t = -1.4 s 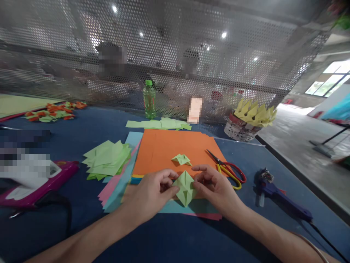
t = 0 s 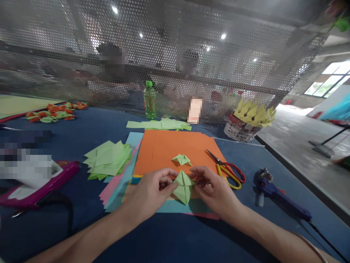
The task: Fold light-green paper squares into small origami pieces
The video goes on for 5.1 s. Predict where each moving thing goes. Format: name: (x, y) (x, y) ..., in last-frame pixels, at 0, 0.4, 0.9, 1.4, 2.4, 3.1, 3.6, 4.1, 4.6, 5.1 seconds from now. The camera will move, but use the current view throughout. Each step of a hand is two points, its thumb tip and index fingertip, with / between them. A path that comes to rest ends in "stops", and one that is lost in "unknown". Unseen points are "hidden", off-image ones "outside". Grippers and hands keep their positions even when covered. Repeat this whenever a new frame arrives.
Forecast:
light-green folded origami paper: (183, 187) (184, 188) (185, 195) (184, 196) (181, 187) (181, 185) stops
left hand: (179, 183)/(179, 180) (180, 188)/(179, 177) (181, 186)/(181, 186) (179, 183)/(179, 187) (174, 187)/(179, 169) (179, 207)/(179, 213) (178, 206)/(184, 207) (182, 215)/(186, 205) (184, 218)/(183, 207) (186, 212)/(190, 204)
right hand: (198, 187)/(190, 172) (197, 181)/(192, 172) (194, 183)/(190, 174) (194, 184)/(192, 181) (193, 194)/(189, 198) (189, 192)/(195, 194) (191, 192)/(195, 193) (190, 192)/(195, 193) (200, 185)/(197, 183) (195, 184)/(183, 179)

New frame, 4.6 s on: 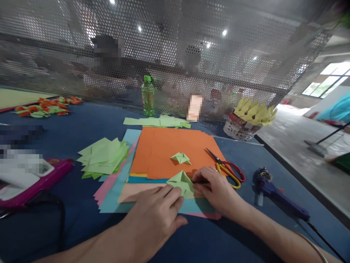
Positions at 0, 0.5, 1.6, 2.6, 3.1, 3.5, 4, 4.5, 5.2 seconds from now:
light-green folded origami paper: (182, 185) (182, 184) (183, 185) (186, 180) (185, 179) (185, 178) (186, 178) (186, 177) (190, 183)
left hand: (183, 218)/(182, 207) (185, 213)/(188, 204) (186, 210)/(192, 203) (185, 211)/(192, 199) (184, 217)/(192, 199) (187, 222)/(195, 194) (192, 223)/(194, 197) (192, 217)/(192, 200) (189, 206)/(187, 197)
right hand: (199, 184)/(196, 183) (194, 184)/(182, 178) (199, 179)/(193, 182) (199, 188)/(197, 192) (198, 187)/(199, 190) (198, 186)/(199, 189) (202, 182)/(202, 179) (193, 179)/(190, 163) (204, 182)/(199, 180)

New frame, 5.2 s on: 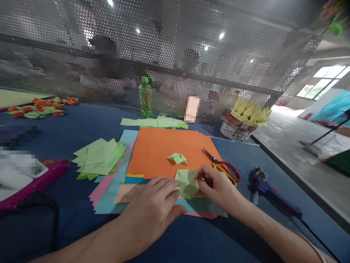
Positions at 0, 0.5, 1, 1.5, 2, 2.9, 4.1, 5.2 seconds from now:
light-green folded origami paper: (187, 183) (183, 186) (183, 185) (185, 184) (184, 183) (186, 184) (187, 187) (187, 169)
left hand: (185, 206)/(184, 197) (186, 216)/(186, 207) (189, 217)/(188, 205) (187, 221)/(189, 205) (189, 227)/(192, 201) (192, 226)/(190, 205) (194, 233)/(196, 217) (189, 230)/(194, 219)
right hand: (200, 182)/(196, 180) (205, 198)/(192, 194) (199, 193)/(196, 195) (199, 194)/(200, 197) (196, 191)/(200, 195) (201, 184)/(198, 179) (202, 182)/(196, 169) (203, 178)/(195, 174)

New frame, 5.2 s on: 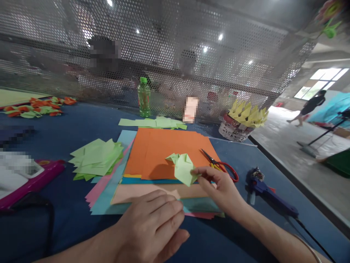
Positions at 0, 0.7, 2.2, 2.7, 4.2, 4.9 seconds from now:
light-green folded origami paper: (185, 169) (179, 182) stops
left hand: (186, 230)/(190, 219) (184, 209)/(184, 204) (186, 214)/(185, 207) (187, 217)/(187, 208) (187, 219)/(187, 210) (190, 225)/(190, 211)
right hand: (200, 179)/(193, 175) (192, 193)/(184, 187) (193, 198)/(188, 201) (191, 198)/(191, 200) (192, 193)/(194, 198) (191, 192)/(194, 197)

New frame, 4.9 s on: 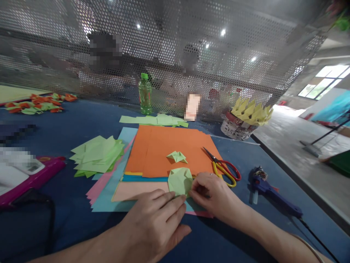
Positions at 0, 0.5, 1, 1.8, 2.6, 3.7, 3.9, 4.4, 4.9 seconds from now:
left hand: (192, 224)/(191, 209) (192, 225)/(191, 209) (191, 225)/(191, 208) (193, 224)/(191, 209) (192, 223)/(190, 210) (165, 186)/(180, 179) (169, 191)/(182, 183) (172, 199)/(183, 193) (177, 199)/(178, 207)
right hand: (192, 191)/(195, 196) (192, 191)/(196, 196) (192, 191)/(195, 196) (191, 193)/(195, 196) (191, 194)/(196, 196) (201, 189)/(195, 192) (201, 186)/(196, 191) stops

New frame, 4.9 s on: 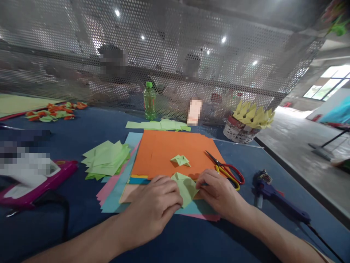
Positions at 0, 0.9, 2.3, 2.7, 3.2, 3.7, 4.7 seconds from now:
light-green folded origami paper: (185, 189) (181, 195) (184, 196) (182, 199) (189, 198) (189, 192) (185, 190)
left hand: (181, 201)/(182, 209) (173, 187)/(182, 189) (179, 207)/(187, 187) (181, 215)/(184, 183) (184, 207)/(186, 201) (181, 194)/(180, 200) (174, 193)/(181, 184)
right hand: (205, 188)/(199, 191) (206, 189)/(199, 191) (196, 192)/(191, 182) (198, 193)/(191, 181) (203, 184)/(196, 173) (203, 179)/(196, 182) (199, 178)/(191, 180)

